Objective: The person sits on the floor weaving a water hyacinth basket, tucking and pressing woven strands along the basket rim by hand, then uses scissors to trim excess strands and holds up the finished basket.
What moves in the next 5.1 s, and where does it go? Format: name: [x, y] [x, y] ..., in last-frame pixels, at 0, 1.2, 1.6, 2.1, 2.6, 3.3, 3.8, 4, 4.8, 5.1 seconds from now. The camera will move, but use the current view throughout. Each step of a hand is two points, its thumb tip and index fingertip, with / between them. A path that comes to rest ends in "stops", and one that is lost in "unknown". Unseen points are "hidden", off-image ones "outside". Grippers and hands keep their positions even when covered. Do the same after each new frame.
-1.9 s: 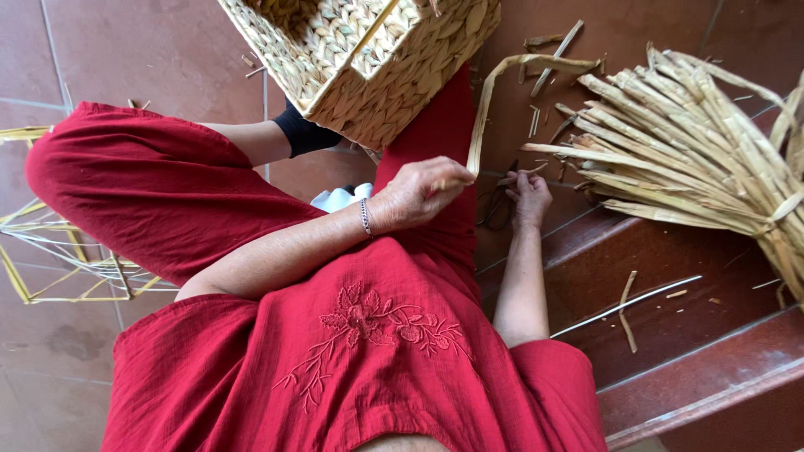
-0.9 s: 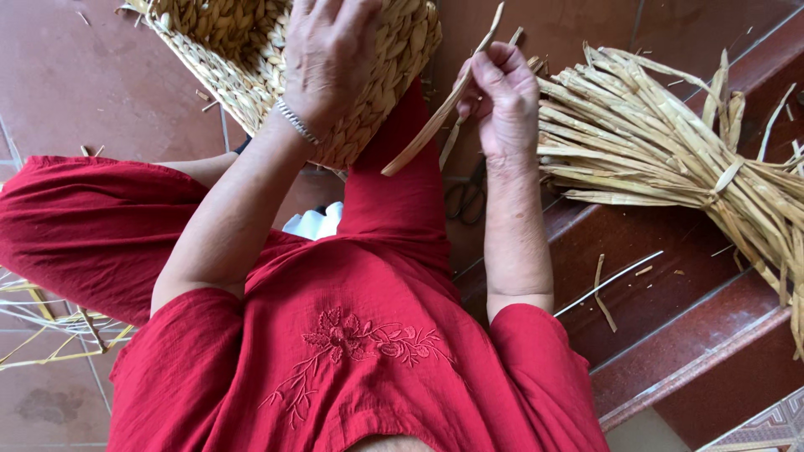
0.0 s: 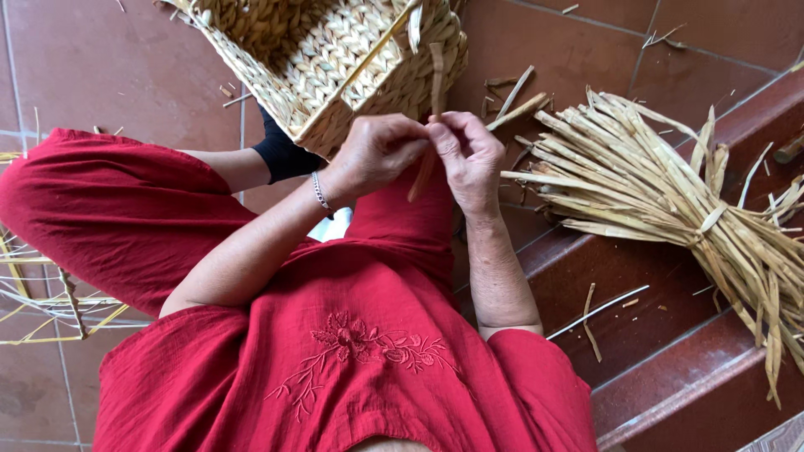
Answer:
woven rectangular basket: [329, 60] [323, 57] [332, 66] [329, 66] [323, 61] [323, 57] [325, 59] [324, 61] [318, 59] [323, 35]
short water hyacinth strand: [432, 123] [417, 37] [423, 27] [403, 45] [409, 48] [416, 44] [418, 48] [418, 49] [417, 46] [435, 30]
left hand: [420, 135]/[423, 124] [400, 40]/[395, 43] [407, 44]/[403, 40] [397, 50]/[396, 41] [401, 53]/[400, 47] [407, 47]/[411, 40] [410, 50]/[415, 52] [408, 50]/[415, 52] [409, 55]/[415, 48] [429, 33]/[434, 30]
right hand: [438, 124]/[441, 116] [440, 53]/[442, 53] [438, 47]/[438, 51] [408, 52]/[415, 50] [417, 53]/[423, 59] [420, 48]/[428, 55] [422, 52]/[430, 61] [420, 54]/[430, 60] [424, 55]/[434, 56] [434, 36]/[447, 42]

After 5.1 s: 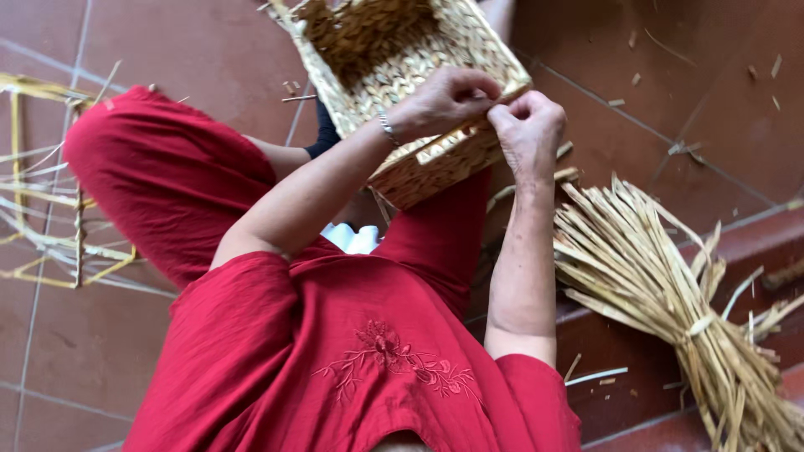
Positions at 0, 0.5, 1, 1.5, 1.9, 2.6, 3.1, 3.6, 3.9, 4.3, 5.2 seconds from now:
woven rectangular basket: [408, 82] [405, 89] [402, 95] [399, 96] [400, 99] [399, 95] [395, 96] [396, 94] [398, 95] stops
short water hyacinth strand: [500, 100] [498, 108] [496, 116] [486, 109] [484, 111] [473, 114] [478, 116] [475, 114] [474, 117] [481, 123] [480, 122]
left hand: [495, 102]/[499, 100] [487, 99]/[494, 97] [486, 107]/[485, 105] [477, 113]/[475, 111] [475, 112]/[474, 111] [464, 117]/[468, 113] [469, 103]/[472, 104] [464, 90]/[465, 98] [461, 109]/[463, 109] [464, 114]/[470, 107] [466, 116]/[466, 117]
right hand: [498, 105]/[507, 114] [503, 117]/[504, 118] [501, 125]/[503, 128] [496, 117]/[496, 121] [492, 119]/[492, 124] [477, 119]/[484, 125] [485, 119]/[484, 121] [486, 115]/[493, 116] [483, 118]/[493, 120] [491, 134]/[496, 133] [485, 133]/[489, 137]

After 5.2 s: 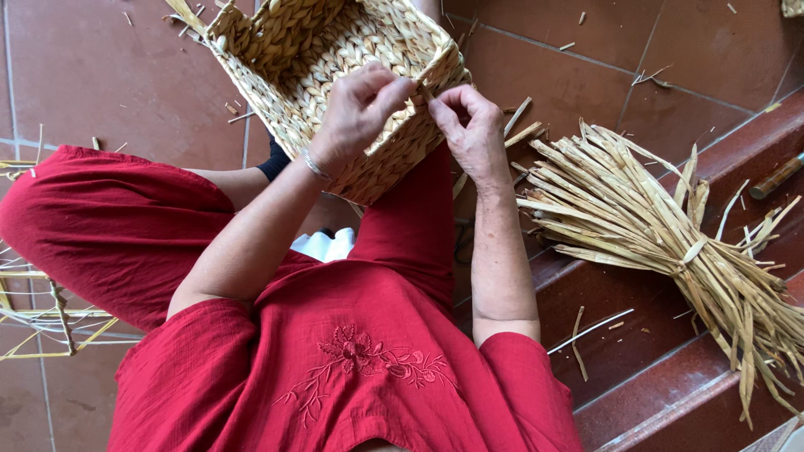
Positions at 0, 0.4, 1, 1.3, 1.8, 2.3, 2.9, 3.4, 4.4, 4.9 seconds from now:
short water hyacinth strand: [425, 93] [431, 102] [415, 117] [378, 134] [348, 90] [403, 119] [400, 123] [356, 113] [399, 153] [366, 157]
left hand: [408, 90]/[409, 91] [413, 92]/[409, 84] [408, 94]/[401, 88] [398, 112]/[399, 95] [385, 108]/[374, 121] [380, 129]/[375, 112] [388, 122]/[387, 107] [368, 110]/[364, 98] [367, 141]/[367, 128] [373, 142]/[367, 127]
right hand: [433, 102]/[438, 106] [435, 117]/[446, 126] [406, 137]/[418, 148] [373, 156]/[387, 157] [391, 126]/[389, 104] [398, 129]/[409, 142] [392, 130]/[407, 149] [388, 137]/[390, 149] [398, 147]/[405, 152] [359, 173]/[365, 171]

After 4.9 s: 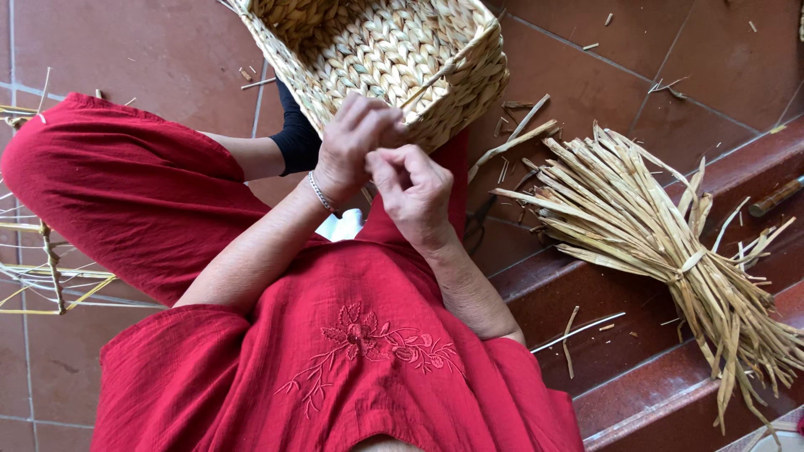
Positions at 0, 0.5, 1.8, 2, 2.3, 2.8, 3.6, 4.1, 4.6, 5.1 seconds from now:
woven rectangular basket: [377, 63] [373, 63] [384, 65] [386, 69] stops
short water hyacinth strand: [389, 141] [367, 95] [411, 129] [402, 133] [378, 117] [399, 123] [377, 120] [399, 120] [402, 128] [398, 132]
left hand: [397, 127]/[394, 111] [374, 89]/[365, 75] [399, 136]/[408, 107] [401, 131]/[400, 114] [396, 111]/[389, 102] [395, 107]/[377, 71] [383, 124]/[380, 111] [394, 108]/[382, 107] [383, 134]/[384, 115] [388, 131]/[386, 119]
right hand: [381, 156]/[387, 155] [418, 107]/[419, 82] [398, 147]/[414, 158] [385, 149]/[403, 157] [413, 125]/[415, 132] [406, 120]/[406, 111] [413, 125]/[409, 119] [418, 126]/[422, 104] [406, 136]/[412, 129] [395, 141]/[402, 142]

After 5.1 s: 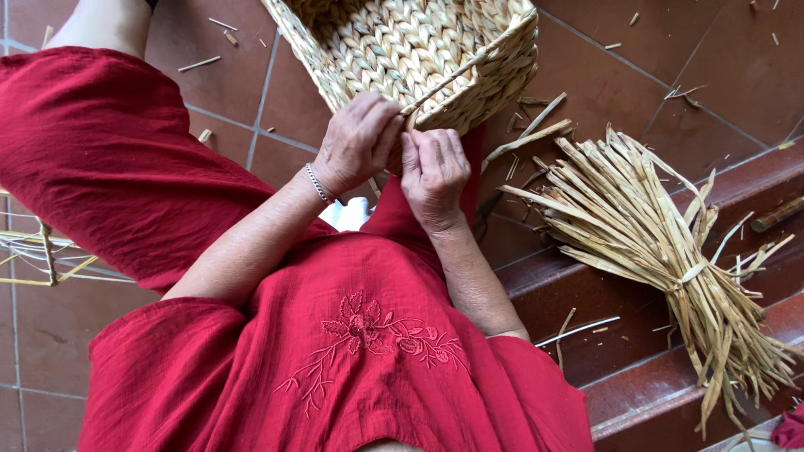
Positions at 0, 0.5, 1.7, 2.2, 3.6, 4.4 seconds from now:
woven rectangular basket: [404, 56] [409, 55] [411, 42] [410, 46] [373, 15] [324, 21]
dark metal scissors: [486, 213] [486, 213] hidden hidden [488, 216] [422, 31]
left hand: [399, 120]/[398, 107] [383, 126]/[382, 108] [403, 122]/[398, 118] [390, 124]/[394, 107] outside outside
right hand: [406, 131]/[414, 133] [412, 140]/[412, 116] [410, 119]/[416, 96] [407, 115]/[412, 102] [480, 204]/[494, 204] outside/[397, 31]

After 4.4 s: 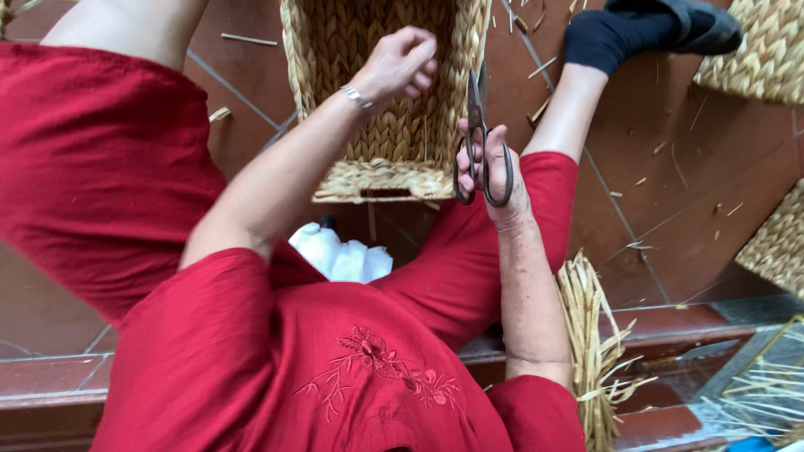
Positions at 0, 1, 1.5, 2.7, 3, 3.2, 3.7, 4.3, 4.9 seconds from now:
woven rectangular basket: [383, 88] [383, 88] [383, 88] [383, 88] [392, 69] [387, 68] [396, 66] [388, 64] [391, 60]
dark metal scissors: [480, 141] [478, 96] [492, 30] [506, 22] [566, 17] [544, 13] outside outside outside
left hand: [438, 42]/[441, 40] [459, 7]/[458, 11] outside outside outside outside outside outside outside
right hand: [505, 127]/[458, 126] [474, 71]/[460, 85] [478, 35]/[476, 23] [488, 32]/[491, 13] [545, 15]/[549, 6] [519, 28]/outside outside outside outside

